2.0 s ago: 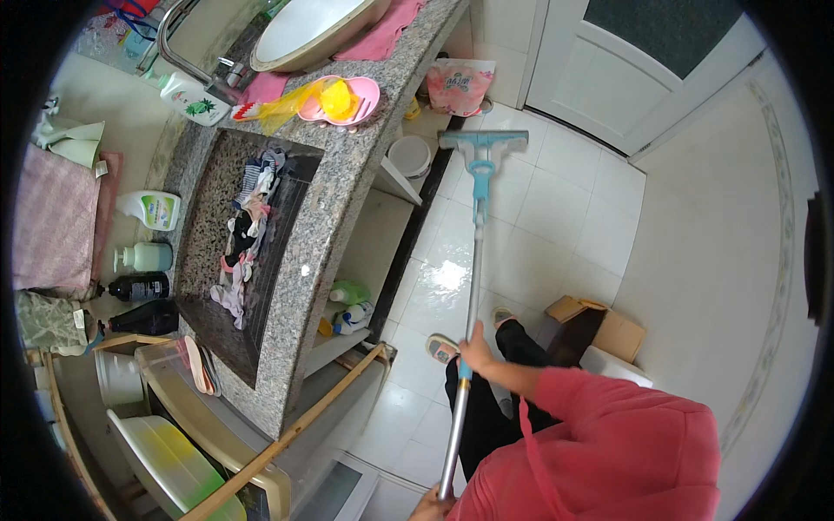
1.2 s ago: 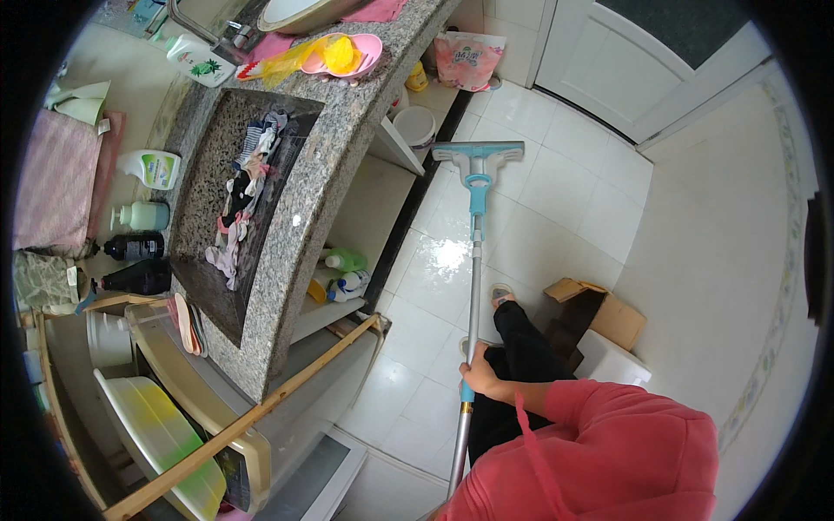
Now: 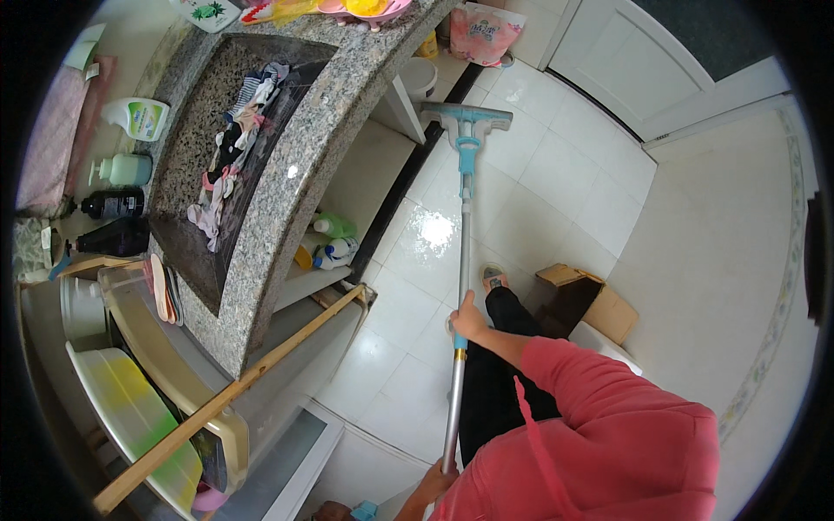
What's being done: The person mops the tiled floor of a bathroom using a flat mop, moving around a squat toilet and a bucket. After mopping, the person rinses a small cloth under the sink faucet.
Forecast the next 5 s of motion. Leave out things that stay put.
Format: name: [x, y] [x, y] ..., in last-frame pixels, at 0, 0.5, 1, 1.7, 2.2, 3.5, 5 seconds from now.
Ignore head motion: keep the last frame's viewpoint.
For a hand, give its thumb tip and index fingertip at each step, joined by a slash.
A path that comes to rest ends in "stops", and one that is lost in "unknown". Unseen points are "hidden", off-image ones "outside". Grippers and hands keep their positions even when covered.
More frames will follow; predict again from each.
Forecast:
teal and silver flat mop: [460, 341] [480, 316] [455, 196] [453, 298] [451, 257] [441, 336] [394, 357]
left hand: [460, 466]/[452, 464] [444, 454]/[434, 451] [384, 298]/[371, 293] [408, 425]/[399, 417] [406, 382]/[394, 370] [382, 478]/[371, 454] [264, 455]/[260, 442]
right hand: [455, 312]/[467, 299] [480, 285]/[493, 275] [465, 177]/[476, 178] [455, 272]/[470, 265] [457, 235]/[469, 226] [445, 290]/[455, 289] [405, 346]/[405, 339]

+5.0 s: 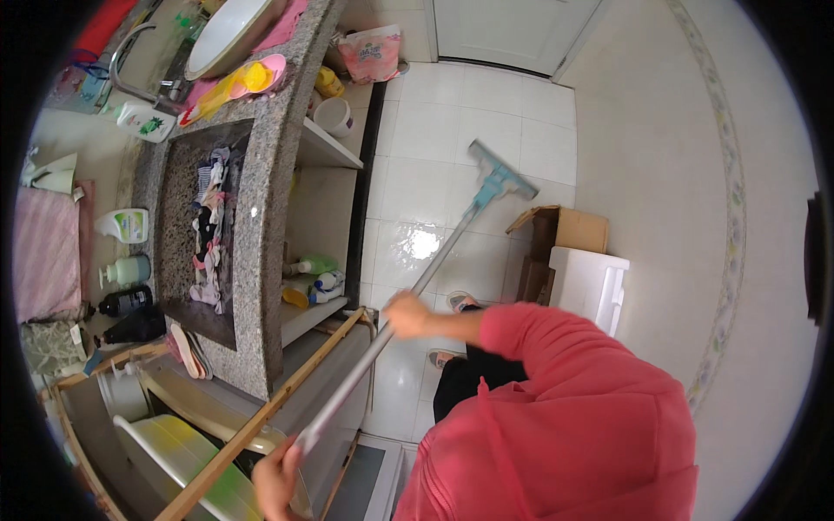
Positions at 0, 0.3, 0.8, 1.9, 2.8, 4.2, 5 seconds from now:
teal and silver flat mop: [386, 332] [344, 410] [477, 231] [313, 376] [385, 322] [401, 451] [418, 459]
left hand: [298, 447]/[295, 442] outside [417, 354]/[402, 332] [215, 513]/[195, 491] [382, 448]/[369, 435] outside outside
right hand: [399, 327]/[396, 320] [358, 402]/[355, 396] [481, 225]/[476, 221] [329, 358]/[325, 352] [403, 300]/[398, 299] [411, 424]/[408, 421] [431, 431]/[425, 430]

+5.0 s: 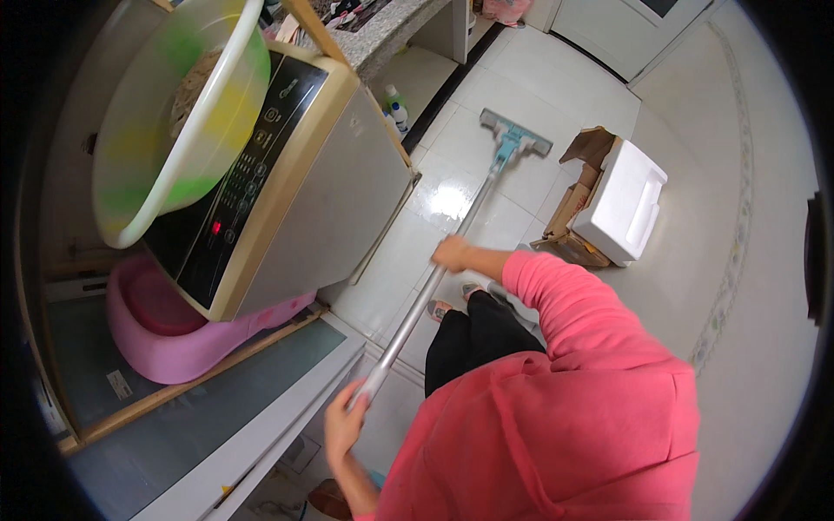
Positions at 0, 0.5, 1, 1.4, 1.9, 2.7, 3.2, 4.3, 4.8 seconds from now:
teal and silver flat mop: [438, 272] [451, 269] [364, 402] [326, 472] [368, 390] [342, 477] [354, 414] [336, 505] [311, 500]
left hand: [364, 399]/[362, 385] [383, 382]/[379, 368] [299, 495]/[295, 487] outside [320, 488]/[324, 486] outside [282, 504]/[277, 498] outside outside
right hand: [453, 266]/[446, 264] [456, 261]/[450, 256] [378, 388]/[371, 383] [340, 459]/[330, 458] [390, 355]/[382, 354] [366, 449]/[350, 448] [378, 372]/[366, 371] [362, 454]/[353, 450] [331, 444]/[322, 438]

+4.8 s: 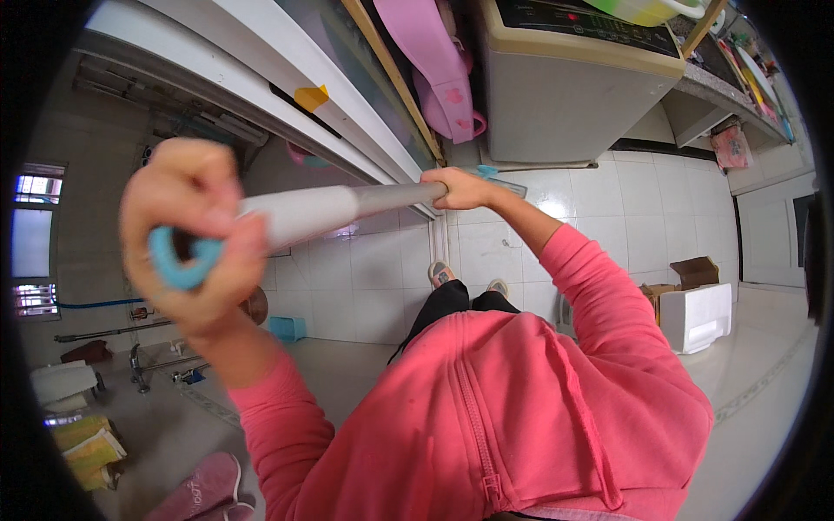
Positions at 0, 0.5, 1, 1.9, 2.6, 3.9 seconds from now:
teal and silver flat mop: [430, 191] [456, 207] [436, 158] [473, 419] [555, 454] [323, 272]
left hand: [274, 234]/[218, 224] [285, 57]/[220, 96] [383, 10]/outside unknown
right hand: [434, 206]/[430, 194] [440, 212]/[446, 205] [452, 170]/[461, 166] [503, 377]/[502, 384] [562, 295]/[577, 297] [377, 229]/[407, 218]

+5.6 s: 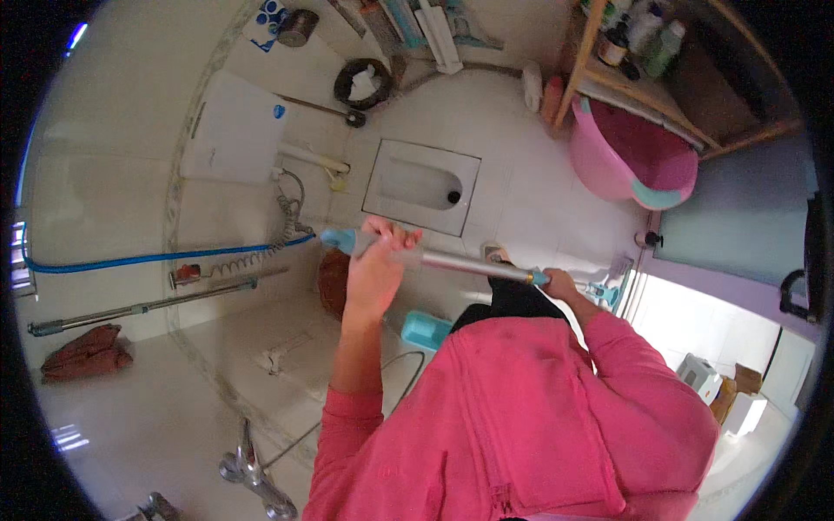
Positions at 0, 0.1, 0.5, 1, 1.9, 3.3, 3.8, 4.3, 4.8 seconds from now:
teal and silver flat mop: [537, 277] [529, 273] [462, 235] [308, 157] [487, 284] [449, 200] [280, 185] [356, 151] [328, 213]
left hand: [389, 241]/[383, 235] [378, 226]/[374, 226] [301, 187]/[296, 189] [122, 125]/[125, 133] [359, 207]/[358, 202] [294, 181]/[292, 184] [116, 236]/[126, 239] [215, 226]/[220, 233] [171, 377]/[187, 388]
right hand: [538, 283]/[543, 277] [534, 285]/[537, 277] [490, 256]/[488, 244] [338, 173]/[338, 161] [498, 296]/[503, 286] [483, 220]/[481, 212] [317, 200]/[309, 192] [396, 166]/[386, 162] [363, 229]/[351, 236]

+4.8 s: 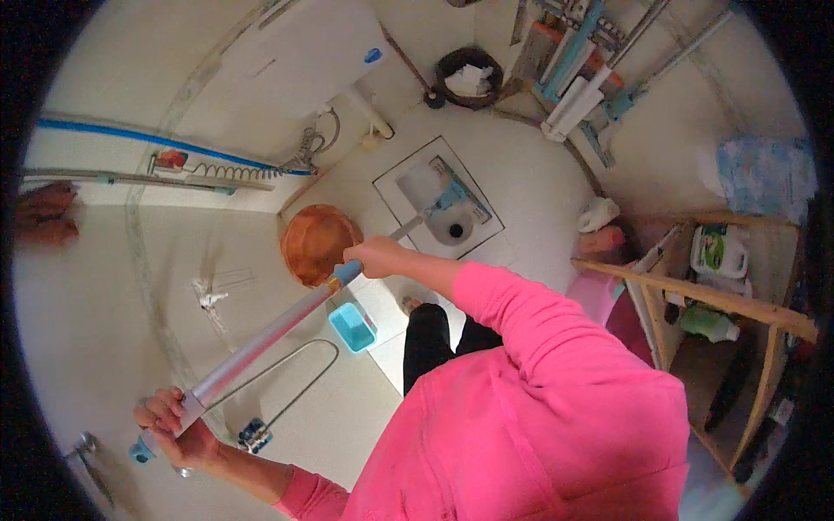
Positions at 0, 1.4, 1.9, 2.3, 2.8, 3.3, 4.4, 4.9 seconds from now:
teal and silver flat mop: [345, 274] [423, 306] [387, 324] [401, 233] [402, 197] [405, 152] [440, 230] [417, 218]
left hand: [153, 429]/[161, 427] [292, 455]/[298, 459] outside/[255, 519] [212, 266]/[242, 299] [369, 119]/[350, 141] [474, 116]/[438, 138] [439, 261]/[423, 273] unknown
right hand: [365, 268]/[350, 265] [450, 274]/[439, 271] [399, 264]/[382, 255] [400, 217]/[402, 205] [405, 208]/[395, 193] [431, 201]/[417, 188] [432, 236]/[425, 231] [462, 185]/[461, 177]

